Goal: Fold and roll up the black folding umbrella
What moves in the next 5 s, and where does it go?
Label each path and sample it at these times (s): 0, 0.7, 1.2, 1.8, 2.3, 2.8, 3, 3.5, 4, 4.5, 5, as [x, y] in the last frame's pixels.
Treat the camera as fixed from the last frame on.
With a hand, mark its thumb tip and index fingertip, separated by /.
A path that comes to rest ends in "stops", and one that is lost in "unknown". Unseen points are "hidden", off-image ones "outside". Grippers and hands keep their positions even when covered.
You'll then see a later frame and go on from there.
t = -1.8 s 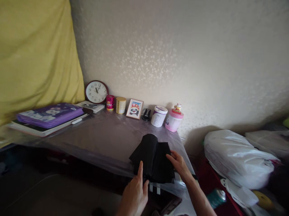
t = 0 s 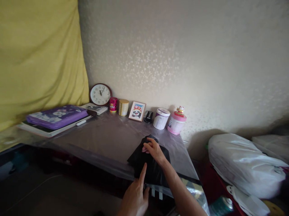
left hand: [146, 187]/[144, 164] [146, 186]/[141, 164] [146, 187]/[140, 167] [145, 188]/[139, 167] [146, 188]/[144, 163] [146, 187]/[143, 163] [146, 186]/[143, 163] [147, 180]/[143, 164] stops
right hand: [145, 144]/[146, 139] [151, 142]/[148, 138] [138, 158]/[133, 159] [142, 162]/[136, 160] [145, 158]/[139, 155] [169, 151]/[166, 148] [176, 155]/[174, 153] [172, 156]/[171, 155] [170, 155]/[168, 155] [167, 156]/[165, 156] [167, 151]/[164, 152]

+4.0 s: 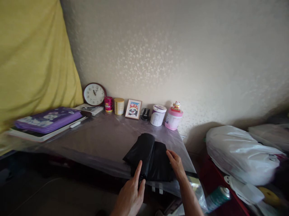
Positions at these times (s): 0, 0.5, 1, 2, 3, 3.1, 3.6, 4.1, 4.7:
right hand: [167, 151]/[165, 151] [164, 152]/[162, 152] [163, 147]/[160, 148] [142, 139]/[142, 137] [144, 156]/[140, 154] [144, 154]/[140, 151] [138, 147]/[135, 145] [156, 149]/[153, 147] [153, 174]/[150, 177]

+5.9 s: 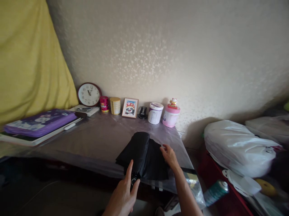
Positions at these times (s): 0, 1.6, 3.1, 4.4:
right hand: [161, 147]/[161, 145] [141, 134]/[143, 130] [139, 141]/[135, 140] [154, 147]/[151, 146]

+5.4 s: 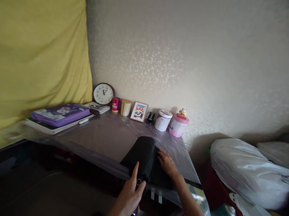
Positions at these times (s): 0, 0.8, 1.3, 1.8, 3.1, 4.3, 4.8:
right hand: [159, 157]/[156, 153] [153, 193]/[146, 184] [159, 159]/[156, 155] [164, 159]/[162, 156] [167, 152]/[168, 154] [158, 165]/[152, 159] [153, 186]/[149, 183]

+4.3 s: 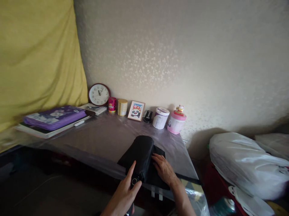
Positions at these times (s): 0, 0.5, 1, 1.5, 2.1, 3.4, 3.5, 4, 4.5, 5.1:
left hand: [140, 178]/[134, 162] [141, 181]/[135, 163] [142, 184]/[136, 164] [142, 184]/[136, 164] [142, 182]/[135, 163] [138, 182]/[130, 164] [138, 181]/[128, 163] [139, 185]/[138, 163] [138, 184]/[135, 163] [138, 185]/[134, 166]
right hand: [156, 162]/[150, 157] [150, 184]/[147, 181] [168, 159]/[167, 157] [166, 159]/[165, 161] [165, 152]/[165, 154] [142, 140]/[150, 134] [142, 141]/[150, 134] [141, 145]/[140, 138] [148, 142]/[145, 139] [131, 159]/[127, 160]

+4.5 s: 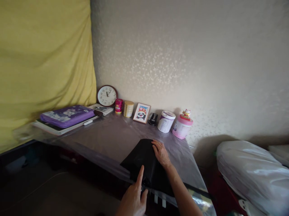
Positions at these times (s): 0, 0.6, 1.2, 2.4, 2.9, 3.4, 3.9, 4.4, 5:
right hand: [154, 146]/[151, 142] [137, 162]/[133, 163] [173, 156]/[170, 155] [168, 156]/[166, 157] [168, 153]/[164, 154] [156, 141]/[154, 141] [151, 143]/[149, 144] [149, 144]/[147, 143] [149, 151]/[145, 149]

